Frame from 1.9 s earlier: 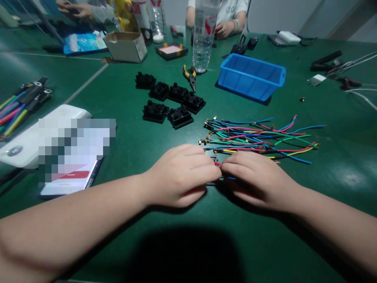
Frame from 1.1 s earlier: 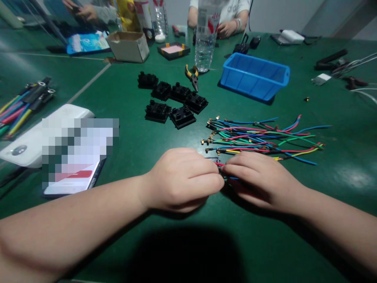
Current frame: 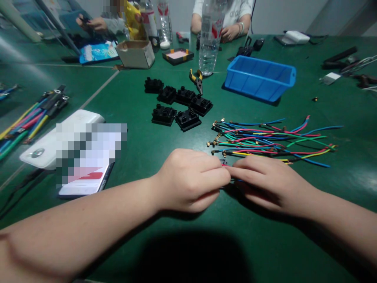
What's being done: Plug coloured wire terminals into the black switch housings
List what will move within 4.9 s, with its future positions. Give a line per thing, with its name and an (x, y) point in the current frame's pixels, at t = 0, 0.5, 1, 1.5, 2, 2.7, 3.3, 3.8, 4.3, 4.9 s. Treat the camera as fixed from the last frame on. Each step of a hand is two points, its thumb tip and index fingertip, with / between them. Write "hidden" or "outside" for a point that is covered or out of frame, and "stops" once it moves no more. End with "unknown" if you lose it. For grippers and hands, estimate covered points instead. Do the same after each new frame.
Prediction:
black switch housing with attached wires: (229, 179) (228, 181) (223, 182) (216, 177) (217, 175) (222, 178) (216, 177) (218, 161) (222, 161) (227, 166)
left hand: (220, 181)/(219, 184) (220, 183)/(218, 187) (218, 179)/(227, 177) (206, 156)/(214, 165) (207, 158)/(212, 167) (214, 174)/(237, 165) (217, 163)/(232, 152) (222, 158)/(221, 147) (220, 167)/(227, 147) (222, 173)/(233, 152)
right hand: (242, 186)/(219, 172) (240, 186)/(218, 173) (240, 189)/(219, 175) (243, 186)/(220, 172) (242, 185)/(224, 174) (242, 186)/(226, 177) (240, 187)/(220, 175) (244, 177)/(228, 170) (243, 172)/(234, 170) (239, 179)/(243, 180)

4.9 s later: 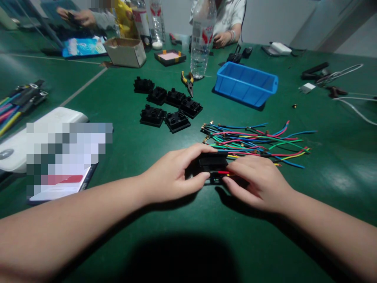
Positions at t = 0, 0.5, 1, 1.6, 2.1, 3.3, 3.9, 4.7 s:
black switch housing with attached wires: (213, 167) (216, 170) (216, 170) (214, 167) (206, 158) (205, 164) (203, 162) (198, 158)
left hand: (207, 175)/(218, 154) (206, 184)/(223, 158) (205, 181)/(222, 156) (210, 178)/(218, 157) (205, 150)/(207, 142) (208, 171)/(211, 154) (213, 165)/(211, 157) (204, 141)/(203, 147)
right hand: (224, 180)/(227, 181) (223, 180)/(234, 188) (223, 179)/(229, 185) (223, 179)/(232, 185) (229, 171)/(220, 160) (228, 180)/(215, 171) (226, 182)/(207, 176) (223, 170)/(221, 165)

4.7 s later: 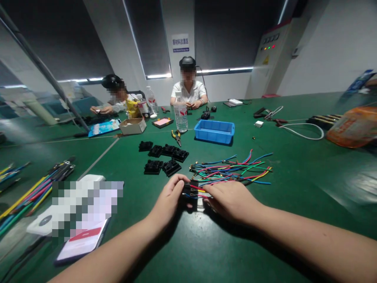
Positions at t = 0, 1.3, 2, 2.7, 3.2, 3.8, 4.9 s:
black switch housing with attached wires: (193, 194) (208, 150) stops
left hand: (187, 179)/(189, 183) (190, 187)/(191, 188) (191, 187)/(191, 189) (190, 186)/(191, 188) (190, 188)/(192, 191) (191, 189)/(193, 194) (188, 168)/(186, 159)
right hand: (207, 198)/(207, 195) (221, 139)/(222, 135) (221, 142)/(223, 138) (216, 150)/(219, 146) (212, 149)/(214, 146) (210, 174)/(207, 172) (217, 173)/(220, 155)

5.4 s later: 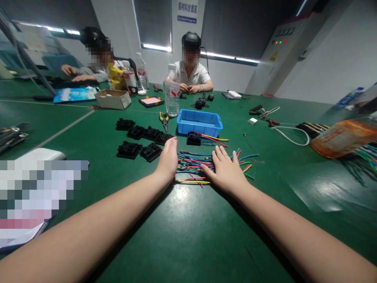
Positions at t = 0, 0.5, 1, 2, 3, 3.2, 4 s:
black switch housing: (151, 153) (151, 153) (151, 153) (151, 153) (151, 153) (151, 153) (159, 171)
bunch of coloured wires: (207, 167) (213, 170) (211, 172) (215, 174) (219, 174) (222, 174) (221, 171)
left hand: (174, 140)/(178, 138) (185, 141)/(189, 140) (181, 140)/(186, 140) (188, 141)/(198, 140) (198, 176)/(203, 164) (199, 176)/(200, 164) (161, 173)/(166, 157)
right hand: (201, 165)/(213, 152) (198, 169)/(209, 153) (199, 169)/(207, 154) (194, 178)/(200, 158) (198, 179)/(196, 169) (197, 184)/(192, 168) (200, 172)/(199, 160)

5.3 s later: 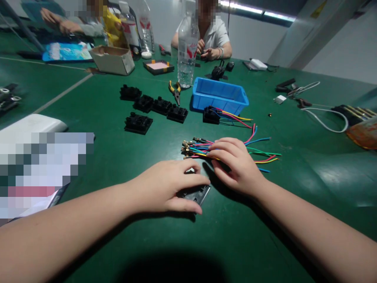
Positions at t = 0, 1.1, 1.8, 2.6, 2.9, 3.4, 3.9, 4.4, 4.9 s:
black switch housing: (196, 191) (205, 192) (204, 193) (198, 190) (200, 194) stops
left hand: (202, 212)/(210, 186) (198, 208)/(194, 183) (196, 206)/(195, 182) (187, 194)/(192, 180) (190, 198)/(195, 183) (194, 179)/(194, 171) (187, 162)/(193, 149) (186, 161)/(191, 154) (188, 159)/(188, 158)
right hand: (214, 163)/(207, 158) (217, 161)/(214, 161) (217, 162)/(212, 157) (216, 161)/(213, 159) (223, 154)/(214, 145) (214, 158)/(213, 157) (215, 158)/(212, 159) (216, 160)/(208, 157) (212, 172)/(202, 166)

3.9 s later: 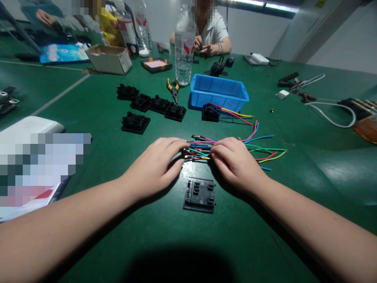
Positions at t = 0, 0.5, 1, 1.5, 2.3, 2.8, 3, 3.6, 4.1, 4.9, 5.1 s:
red wire with terminal: (200, 160) (200, 160) (196, 159) (196, 160) (195, 164) (197, 171) (198, 170) (198, 167) (199, 170) stops
left hand: (185, 161)/(190, 147) (183, 160)/(188, 153) (185, 158)/(185, 157) (185, 164)/(190, 160) (188, 172)/(193, 167) (187, 174)/(194, 173) (187, 175)/(194, 173) (191, 172)/(194, 164) (189, 172)/(192, 171) (193, 192)/(200, 185) (189, 187)/(200, 187)
right hand: (213, 156)/(210, 158) (214, 158)/(206, 156) (210, 172)/(199, 165) (213, 167)/(200, 162) (210, 173)/(196, 167) (210, 172)/(200, 171) (212, 170)/(201, 169) (212, 170)/(202, 166) (210, 176)/(202, 172) (210, 176)/(206, 177) (210, 176)/(206, 176)

